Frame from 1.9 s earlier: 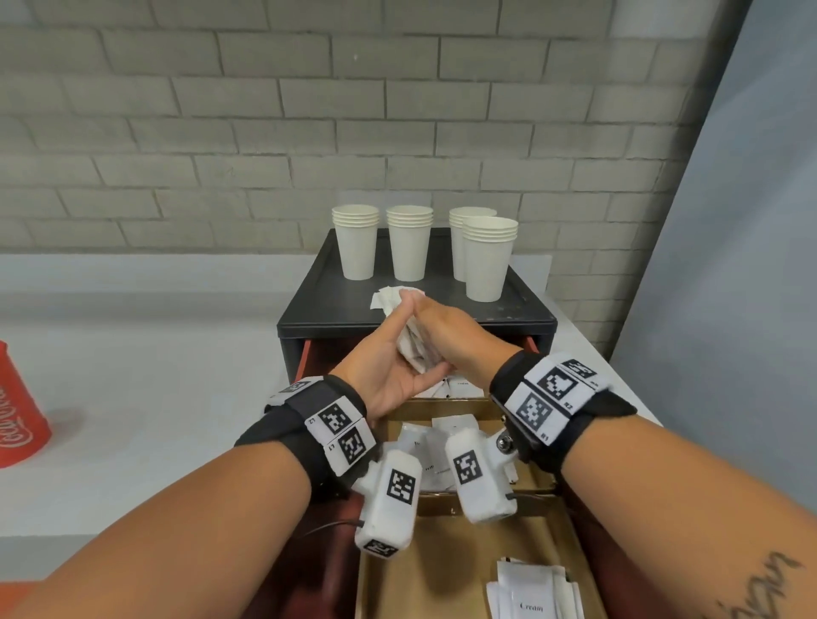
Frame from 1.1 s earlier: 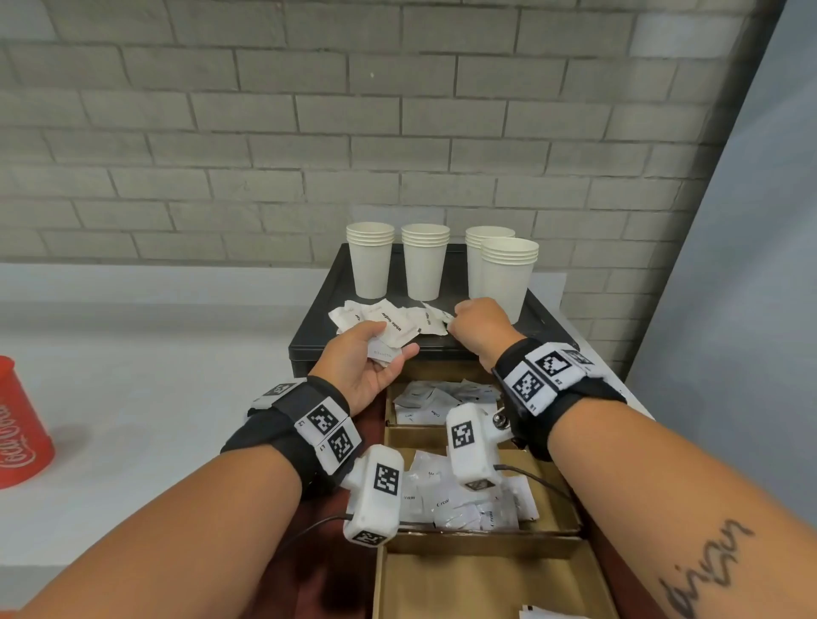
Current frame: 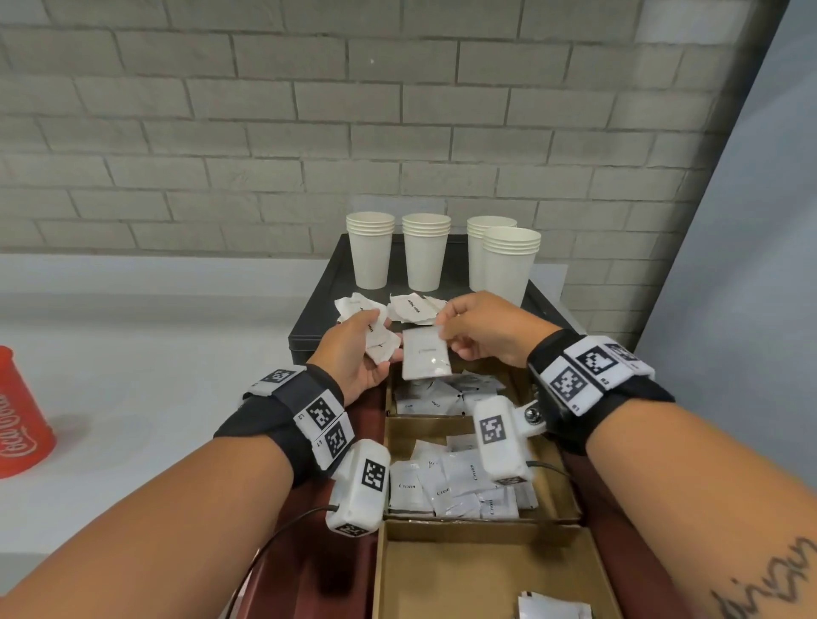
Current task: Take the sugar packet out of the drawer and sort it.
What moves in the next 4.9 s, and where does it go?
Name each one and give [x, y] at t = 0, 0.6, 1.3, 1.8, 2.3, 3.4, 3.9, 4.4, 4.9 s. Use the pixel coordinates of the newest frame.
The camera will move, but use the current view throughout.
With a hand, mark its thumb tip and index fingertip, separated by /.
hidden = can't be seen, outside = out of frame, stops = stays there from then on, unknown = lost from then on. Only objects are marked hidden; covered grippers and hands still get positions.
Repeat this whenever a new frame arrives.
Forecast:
bunch of white sugar packets: [375, 333] [399, 325] [400, 300] [396, 301] [416, 312] stops
small stack of white packets: [553, 607] [553, 607] [553, 607] [553, 607] [553, 607] [543, 550] [451, 383] [443, 380] [433, 383]
left hand: [377, 310]/[392, 320] [386, 304]/[415, 314] [352, 296]/[366, 298] [361, 310]/[361, 308] [419, 334]/[429, 318] [567, 578]/[561, 538] [469, 372]/[475, 369] [440, 383]/[450, 371] [420, 383]/[412, 363]
right hand: [440, 334]/[434, 331] [406, 320]/[405, 307] [418, 294]/[413, 285] [433, 294]/[419, 294] [579, 398]/[576, 391] [578, 426]/[596, 446] [463, 365]/[458, 323] [453, 360]/[448, 360] [478, 368]/[459, 355]

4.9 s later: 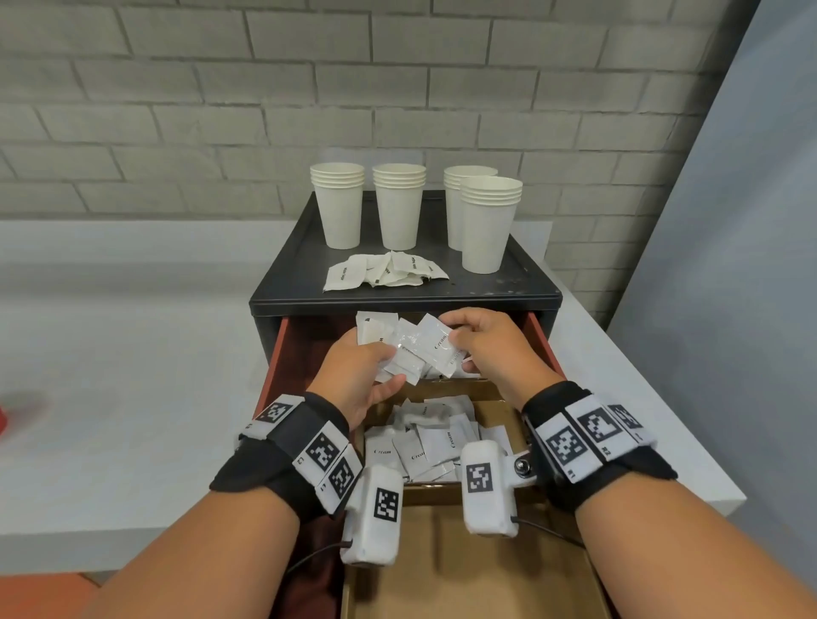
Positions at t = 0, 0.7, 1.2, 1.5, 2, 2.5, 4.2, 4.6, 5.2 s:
small stack of white packets: [408, 346] [403, 353] [384, 337] [381, 334] [371, 335] [391, 344] hidden hidden hidden
white sugar packet: hidden [385, 352] [408, 360] [397, 373] [414, 292] [414, 264] stops
left hand: [393, 346]/[386, 325] [378, 327]/[390, 330] [386, 337]/[389, 327] [384, 345]/[387, 328] [365, 331]/[362, 314] [377, 339]/[381, 331] [374, 340]/[377, 338] [377, 338]/[378, 340] [358, 323]/[366, 325]
right hand: [454, 329]/[435, 316] [450, 334]/[430, 335] [433, 342]/[421, 337] [403, 341]/[403, 343] [437, 284]/[434, 276] [386, 330]/[383, 306] [479, 411]/[481, 399] [488, 362]/[480, 363] [436, 312]/[426, 321]

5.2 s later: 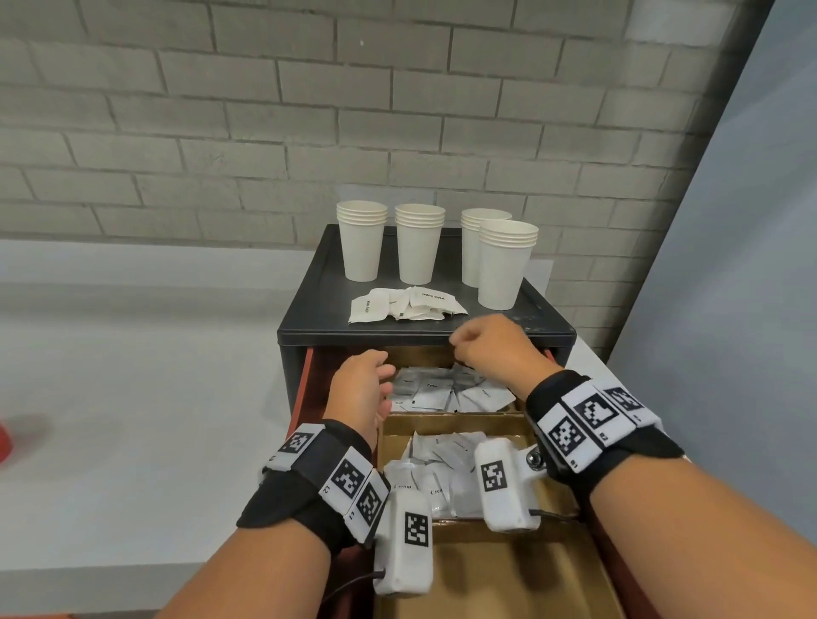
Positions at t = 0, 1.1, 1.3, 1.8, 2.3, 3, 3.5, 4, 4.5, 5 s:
bunch of white sugar packets: [407, 304] [379, 325] [391, 335] [409, 331] [411, 323] [428, 301] [430, 324] [418, 336] [412, 324] [381, 343]
left hand: [384, 356]/[388, 357] [350, 309]/[374, 330] [379, 340]/[385, 335] [411, 341]/[414, 333] [414, 321]/[414, 323] [398, 326]/[388, 308] [396, 337]/[397, 325] [399, 334]/[410, 311] [375, 326]/[389, 321] [379, 335]/[378, 315]
right hand: [459, 347]/[449, 355] [385, 328]/[368, 322] [387, 344]/[374, 300] [417, 325]/[399, 310] [420, 304]/[411, 299] [454, 286]/[452, 274] [452, 315]/[450, 300] [412, 345]/[413, 311] [436, 305]/[432, 289] [396, 302]/[400, 308]

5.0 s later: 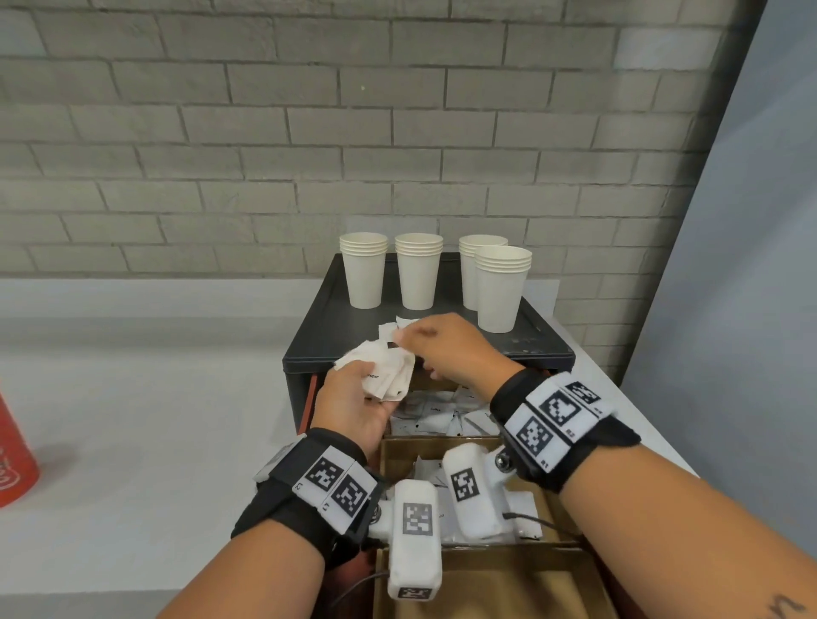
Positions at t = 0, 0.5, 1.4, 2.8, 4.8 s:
bunch of white sugar packets: [380, 369] [361, 368] [408, 388] [402, 413] [418, 416]
left hand: [378, 362]/[378, 342] [354, 369]/[351, 344] [393, 366]/[402, 361] [401, 403]/[397, 380] [387, 391]/[398, 388]
right hand: [392, 329]/[398, 334] [355, 347]/[372, 326] [405, 380]/[405, 353] [461, 370]/[443, 374] [450, 388]/[432, 397]

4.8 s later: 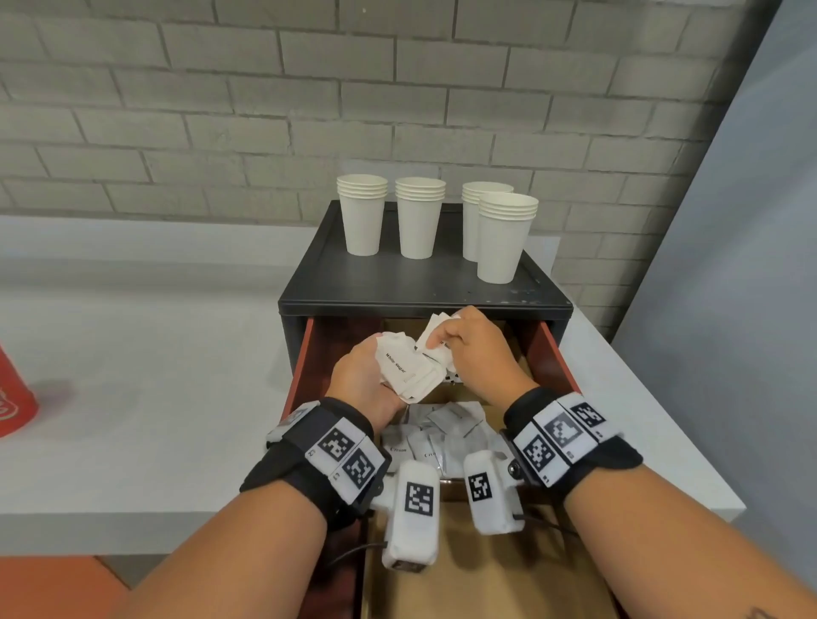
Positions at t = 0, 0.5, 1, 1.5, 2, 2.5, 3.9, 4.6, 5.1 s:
bunch of white sugar packets: [414, 361] [400, 360] [388, 354] [407, 358] [413, 359] [423, 356] [429, 356] [422, 345] [406, 346]
left hand: [384, 336]/[394, 334] [397, 351]/[390, 350] [379, 353]/[367, 359] [403, 365]/[366, 337] [395, 337]/[413, 330] [407, 340]/[432, 330] [434, 366]/[423, 334] [396, 352]/[389, 324] [389, 352]/[379, 335]
right hand: [446, 334]/[429, 343] [388, 375]/[412, 353] [393, 366]/[433, 375] [460, 309]/[473, 315] [420, 331]/[398, 315] [414, 353]/[416, 313] [414, 348]/[424, 327] [443, 330]/[461, 300] [421, 346]/[429, 317]

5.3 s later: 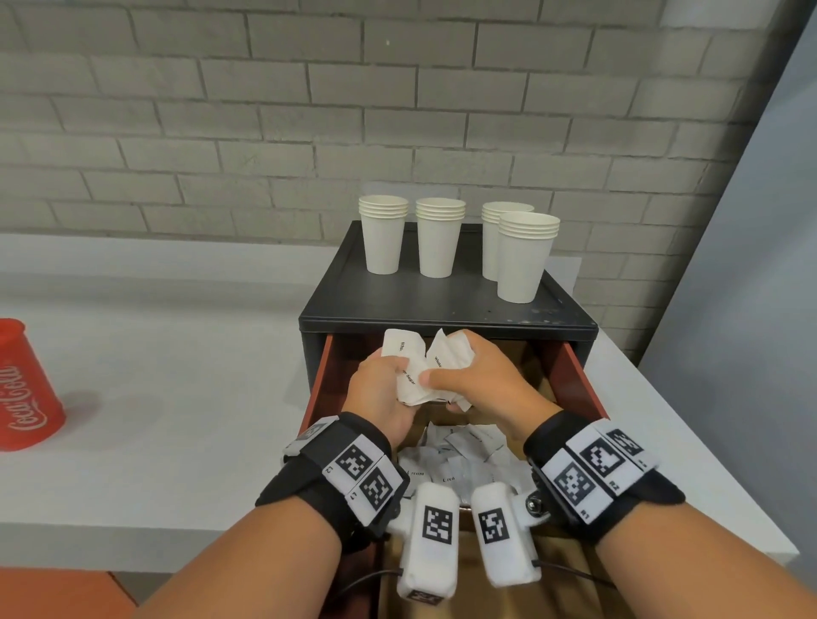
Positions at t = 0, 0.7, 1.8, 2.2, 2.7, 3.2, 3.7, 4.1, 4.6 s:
bunch of white sugar packets: [424, 365] [450, 348] [442, 343] [442, 346] [463, 333] [450, 342] [439, 353] [441, 343] [444, 357]
left hand: [409, 365]/[403, 346] [422, 360]/[425, 343] [423, 344]/[421, 343] [422, 347]/[422, 340] [406, 348]/[379, 337] [396, 341]/[390, 328] [421, 351]/[417, 337] [401, 335]/[407, 332] [450, 368]/[459, 358]
right hand: [416, 374]/[432, 347] [451, 351]/[460, 329] [440, 346]/[447, 321] [431, 355]/[443, 329] [473, 330]/[486, 305] [461, 341]/[474, 315] [433, 356]/[441, 333] [451, 349]/[462, 322] [458, 321]/[474, 294]

